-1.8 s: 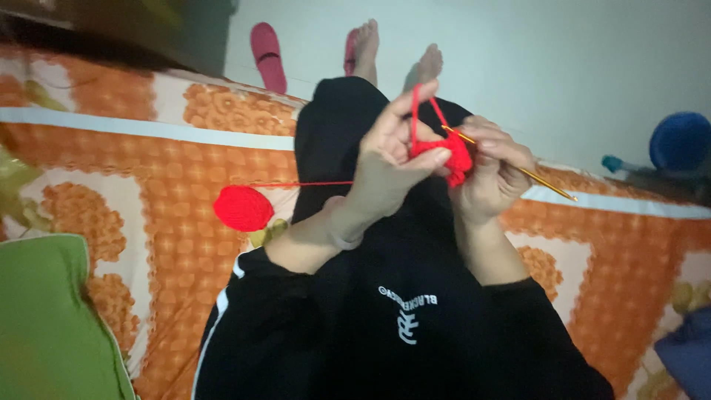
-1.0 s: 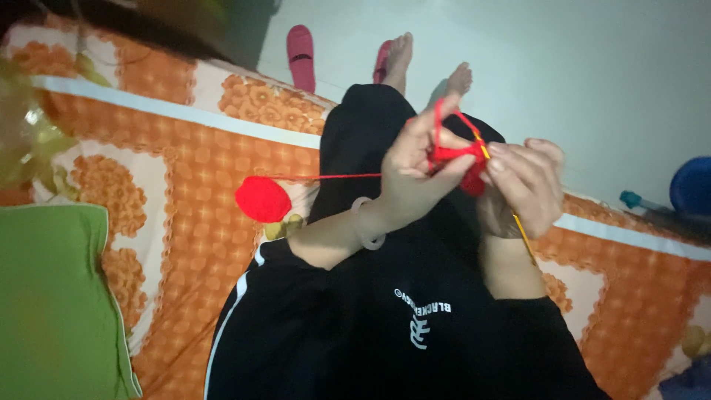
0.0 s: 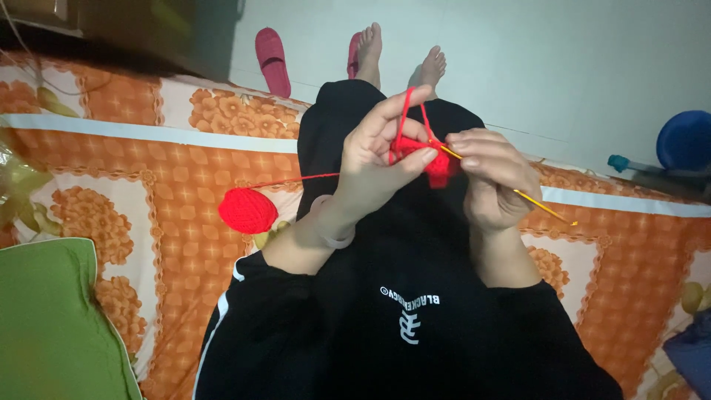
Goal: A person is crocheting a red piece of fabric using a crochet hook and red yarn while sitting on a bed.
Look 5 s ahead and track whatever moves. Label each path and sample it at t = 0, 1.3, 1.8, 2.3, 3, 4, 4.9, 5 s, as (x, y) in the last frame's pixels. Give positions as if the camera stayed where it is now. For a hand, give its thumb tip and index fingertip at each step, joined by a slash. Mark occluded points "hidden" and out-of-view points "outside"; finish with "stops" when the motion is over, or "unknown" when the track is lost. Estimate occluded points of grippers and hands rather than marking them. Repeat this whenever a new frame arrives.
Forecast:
gold crochet hook: (503, 183) (506, 185) (502, 178) (507, 167) (490, 164) (486, 170) (481, 187) (470, 182)
red crocheted piece: (430, 157) (415, 175) (427, 160) (437, 157) (432, 156) (440, 161) (417, 145) (420, 146)
left hand: (434, 152)/(420, 86) (423, 163)/(442, 105) (437, 149)/(434, 73) (444, 156)/(435, 92) (435, 150)/(423, 83) (441, 152)/(418, 74) (441, 147)/(423, 93) (444, 151)/(402, 89)
right hand: (467, 159)/(460, 167) (471, 161)/(463, 175) (462, 160)/(460, 166) (475, 149)/(469, 154) (468, 154)/(461, 151) (465, 162)/(463, 159) (459, 162)/(456, 150) (455, 159)/(457, 149)

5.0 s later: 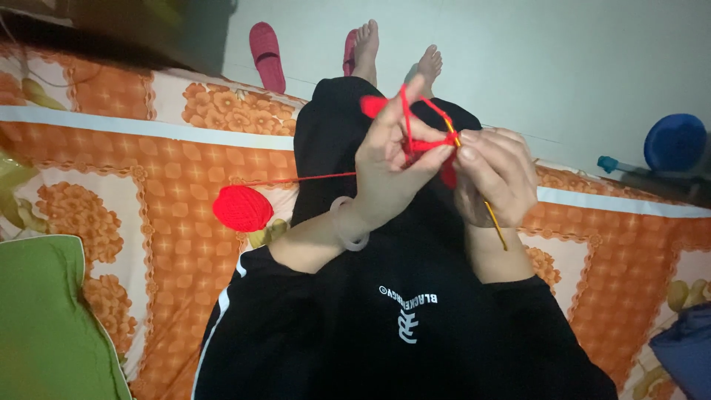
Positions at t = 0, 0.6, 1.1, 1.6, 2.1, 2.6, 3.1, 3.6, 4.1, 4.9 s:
gold crochet hook: (475, 182) (495, 179) (516, 186) (525, 174) (513, 189) (495, 212) (507, 190) (524, 120) (514, 115) (504, 136)
red crocheted piece: (424, 146) (435, 154) (430, 163) (418, 173) (424, 164) (418, 170) (414, 171) (418, 173) (422, 158) (440, 154)
left hand: (448, 151)/(408, 88) (443, 148)/(424, 73) (438, 150)/(430, 78) (430, 158)/(449, 91) (432, 145)/(437, 79) (438, 154)/(445, 83) (427, 166)/(455, 102) (434, 161)/(465, 107) (433, 151)/(454, 95) (442, 153)/(440, 92)
right hand: (460, 160)/(462, 149) (465, 161)/(465, 157) (487, 165)/(475, 170) (488, 160)/(477, 166) (489, 169)/(469, 173) (475, 192)/(458, 184) (487, 179)/(468, 177) (491, 135)/(479, 135) (487, 127)/(479, 126) (488, 138)/(480, 135)

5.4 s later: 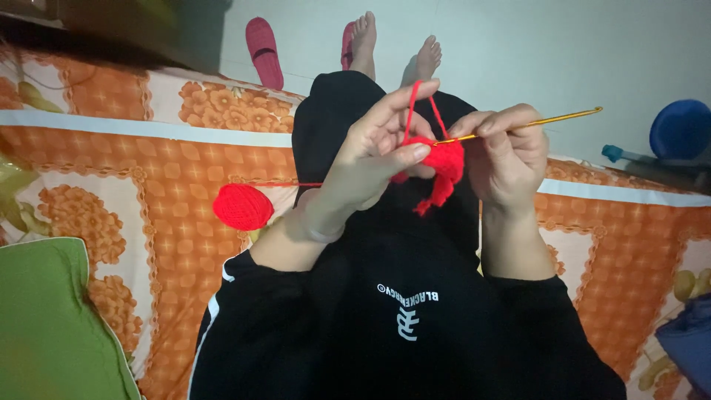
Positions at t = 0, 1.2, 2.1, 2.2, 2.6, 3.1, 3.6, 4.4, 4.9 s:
gold crochet hook: (515, 127) (501, 177) (459, 172) (462, 174) (504, 177) (523, 135) (511, 166) (499, 149) (472, 125)
red crocheted piece: (441, 162) (422, 148) (417, 141) (411, 139) (411, 130) (432, 159) (422, 149) (437, 154) (436, 156)
left hand: (426, 149)/(430, 83) (418, 139)/(411, 86) (436, 136)/(399, 72) (434, 134)/(404, 82) (424, 122)/(409, 80) (430, 140)/(434, 79) (427, 140)/(423, 75) (436, 149)/(425, 81) (436, 138)/(431, 78)
right hand: (491, 128)/(485, 133) (478, 159)/(464, 161) (436, 147)/(442, 146) (440, 158)/(442, 143) (473, 155)/(461, 152) (502, 130)/(493, 134) (487, 154)/(471, 155) (473, 144)/(469, 142) (469, 126)/(462, 121)

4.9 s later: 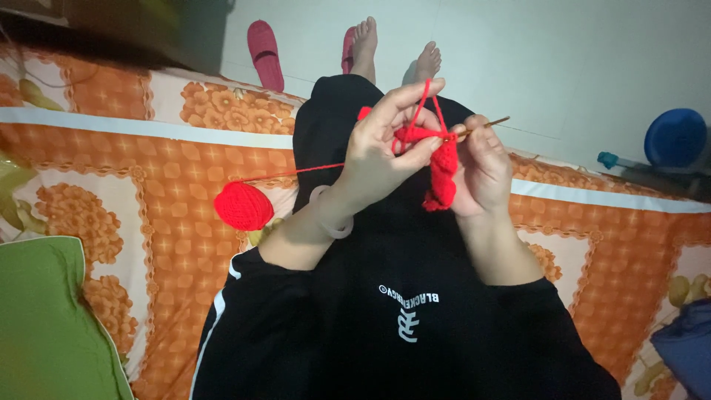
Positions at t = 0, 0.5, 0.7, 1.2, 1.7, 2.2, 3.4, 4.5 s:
gold crochet hook: (475, 130) (506, 152) (495, 165) (493, 189) (467, 180) (500, 174) (536, 127) (530, 158)
red crocheted piece: (440, 159) (443, 155) (449, 155) (446, 158) (433, 135) (434, 146) (425, 178) (418, 173)
left hand: (441, 141)/(437, 83) (450, 153)/(441, 89) (454, 152)/(439, 90) (451, 160)/(442, 93) (447, 143)/(419, 87) (447, 151)/(435, 86) (433, 169)/(469, 131) (431, 161)/(468, 118)
right hand: (472, 130)/(466, 125) (479, 149)/(476, 146) (481, 157)/(477, 153) (467, 179)/(464, 171) (437, 156)/(444, 155) (472, 155)/(469, 157) (501, 138)/(489, 146) (485, 149)/(476, 159)

